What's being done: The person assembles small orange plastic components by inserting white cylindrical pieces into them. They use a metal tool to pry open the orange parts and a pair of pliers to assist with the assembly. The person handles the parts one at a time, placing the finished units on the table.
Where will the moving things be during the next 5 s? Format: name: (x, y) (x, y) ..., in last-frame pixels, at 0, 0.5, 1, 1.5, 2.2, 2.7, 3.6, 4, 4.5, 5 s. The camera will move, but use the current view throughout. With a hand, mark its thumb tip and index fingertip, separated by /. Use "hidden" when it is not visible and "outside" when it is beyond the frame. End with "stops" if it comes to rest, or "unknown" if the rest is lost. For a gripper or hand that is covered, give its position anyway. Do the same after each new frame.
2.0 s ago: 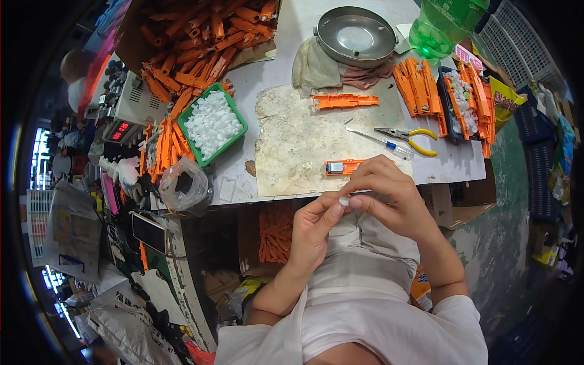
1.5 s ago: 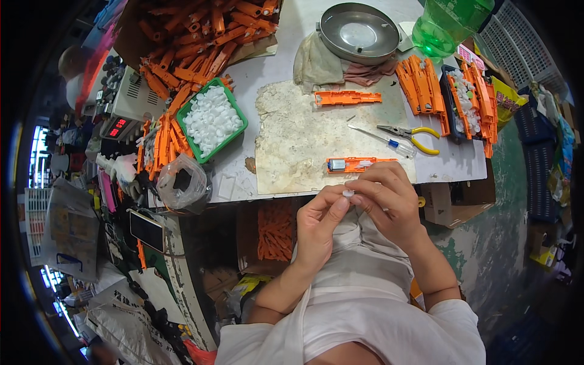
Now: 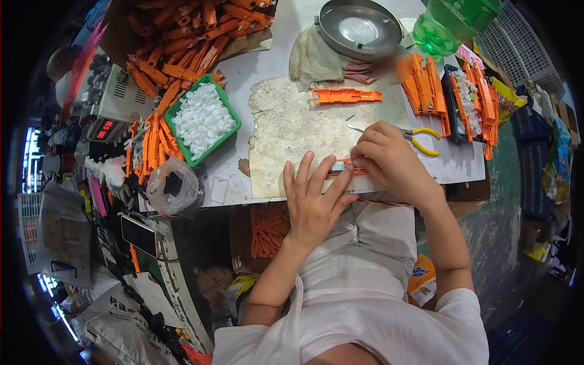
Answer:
orange housing half with motor: (351, 167) (364, 167) (364, 166) (359, 168) (359, 168) (359, 168) (352, 168) stops
small metal pin: (350, 117) (350, 117) (350, 117) (351, 132) (351, 157) hidden hidden hidden hidden hidden
left hand: (355, 197)/(347, 172) (351, 194)/(351, 172) (352, 195)/(350, 171) (266, 172)/(254, 154) (343, 176)/(339, 165) (368, 194)/(359, 187) (358, 206)/(352, 177) stops
right hand: (357, 165)/(359, 158) (373, 140)/(376, 135) (367, 127)/(368, 121) (358, 114)/(355, 107) (353, 151)/(356, 146) (371, 186)/(372, 178) (358, 151)/(360, 151) (359, 157)/(362, 156) (361, 156)/(364, 157) (363, 170)/(365, 160)

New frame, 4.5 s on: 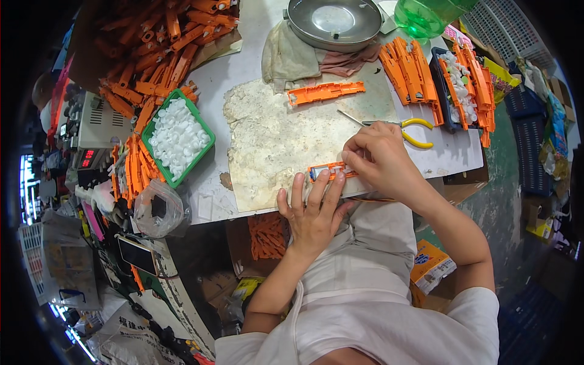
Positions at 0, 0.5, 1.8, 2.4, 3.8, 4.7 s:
right hand: (348, 156)/(352, 156) (351, 172)/(353, 160) (356, 179)/(354, 162) (356, 180)/(352, 164) (361, 188)/(354, 161) (366, 186)/(360, 158)

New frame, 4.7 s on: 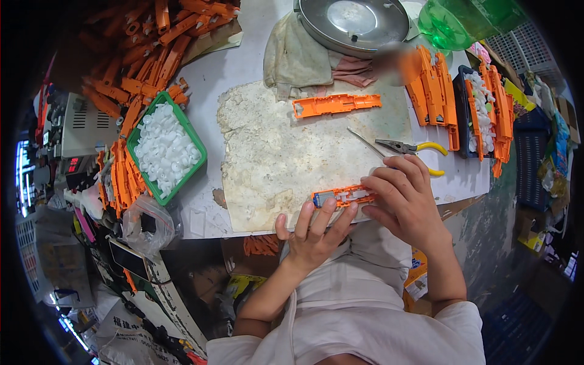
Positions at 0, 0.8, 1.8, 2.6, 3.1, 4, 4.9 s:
orange housing half with motor: (349, 195) (353, 194) (336, 196) (344, 196) (356, 195) (354, 195) (356, 190)
orange housing cover half: (336, 105) (336, 105) (381, 195) (345, 193) (357, 193) stops
left hand: (351, 223)/(352, 205) (320, 215)/(304, 192) (319, 203)/(301, 178) (326, 203)/(322, 185) (325, 204)/(324, 188) (325, 206)/(323, 190) (327, 199)/(326, 184)
right hand: (370, 209)/(367, 181) (387, 180)/(386, 157) (384, 207)/(387, 181) (357, 206)/(352, 183) (379, 201)/(378, 181) (386, 189)/(404, 188) (384, 205)/(391, 180)

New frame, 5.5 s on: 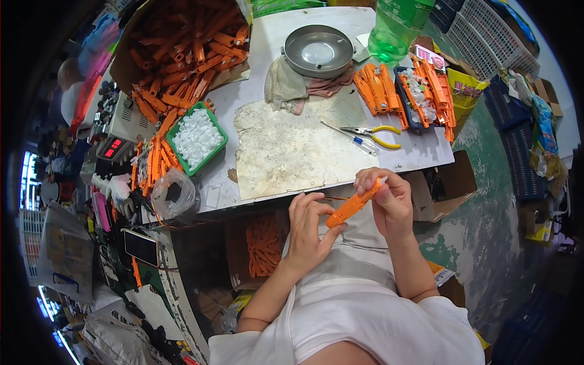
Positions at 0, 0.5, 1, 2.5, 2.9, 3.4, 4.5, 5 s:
orange housing half with motor: (354, 203) (311, 194) (308, 193) (303, 156) (305, 154) (339, 82) hidden (340, 82)
orange housing cover half: (353, 202) (312, 193) (308, 191) (303, 154) (305, 152) (339, 80) hidden (340, 80)
yellow power connector on wire: hidden (395, 197) (410, 195) (337, 187) (337, 187) (357, 114) hidden (354, 109)
left hand: (343, 225)/(334, 210) (318, 220)/(326, 201) (314, 211)/(325, 198) (315, 169)/(313, 159) (318, 169)/(312, 159) outside outside outside
right hand: (386, 190)/(365, 186) (416, 181)/(413, 182) (419, 184)/(411, 183) (316, 188)/(332, 180) (317, 187)/(332, 180) (339, 109)/(353, 115) unknown

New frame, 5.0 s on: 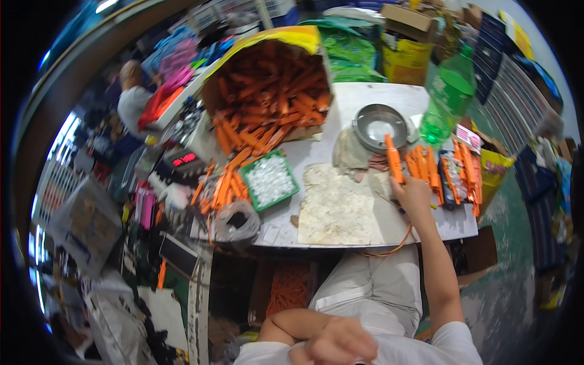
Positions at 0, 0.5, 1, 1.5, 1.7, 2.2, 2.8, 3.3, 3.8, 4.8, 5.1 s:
yellow power connector on wire: (401, 184) (338, 264) (362, 262) (365, 263) (363, 262) (357, 259) (369, 262) (376, 229) (375, 249) (374, 250) (380, 242)
closed orange plastic unit: hidden hidden hidden hidden hidden hidden hidden (335, 207) (350, 220) (356, 218) (365, 208)
left hand: outside outside/(198, 355) unknown
right hand: (390, 180)/(400, 185) (324, 278)/(329, 260) (344, 268)/(351, 260) (344, 270)/(352, 262) (343, 269)/(351, 262) (341, 266)/(347, 259) (351, 268)/(358, 261) (352, 236)/(369, 220) (362, 248)/(373, 241) (359, 246)/(373, 245) (365, 236)/(377, 237)

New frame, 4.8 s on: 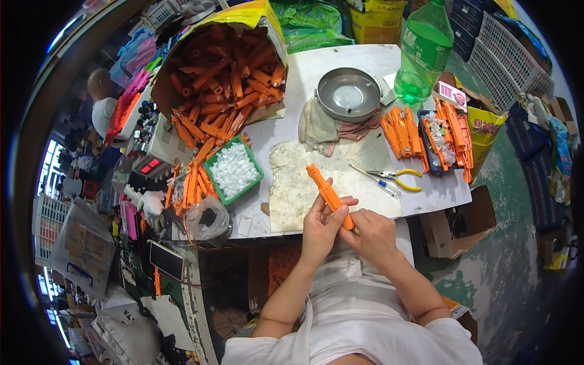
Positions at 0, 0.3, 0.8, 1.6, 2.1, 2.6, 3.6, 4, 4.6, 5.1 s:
screwdriver with clear and blue handle: (375, 180) (375, 180) (375, 180) (372, 178) (366, 216) (369, 231) (373, 224) (371, 231) (372, 243) (368, 245)
yellow power connector on wire: (355, 230) (361, 219) (353, 221) hidden hidden hidden hidden hidden hidden hidden
closed orange plastic unit: (330, 197) (340, 184) (333, 188) (322, 198) (337, 231) (341, 241) (339, 238) (339, 231) stops
left hand: (343, 205)/(329, 181) (320, 191)/(309, 169) (338, 197)/(330, 175) (326, 206)/(324, 183) (337, 241)/(343, 218) (343, 250)/(350, 230) (341, 245)/(348, 229) (341, 238)/(344, 217) stops
right hand: (338, 227)/(354, 224) (343, 215)/(357, 215) (340, 217)/(352, 214) (379, 187)/(386, 182) (376, 226)/(371, 214) (379, 233)/(372, 228) (389, 233)/(379, 221) (382, 242)/(375, 231) (383, 253)/(375, 241) (384, 255)/(373, 243)

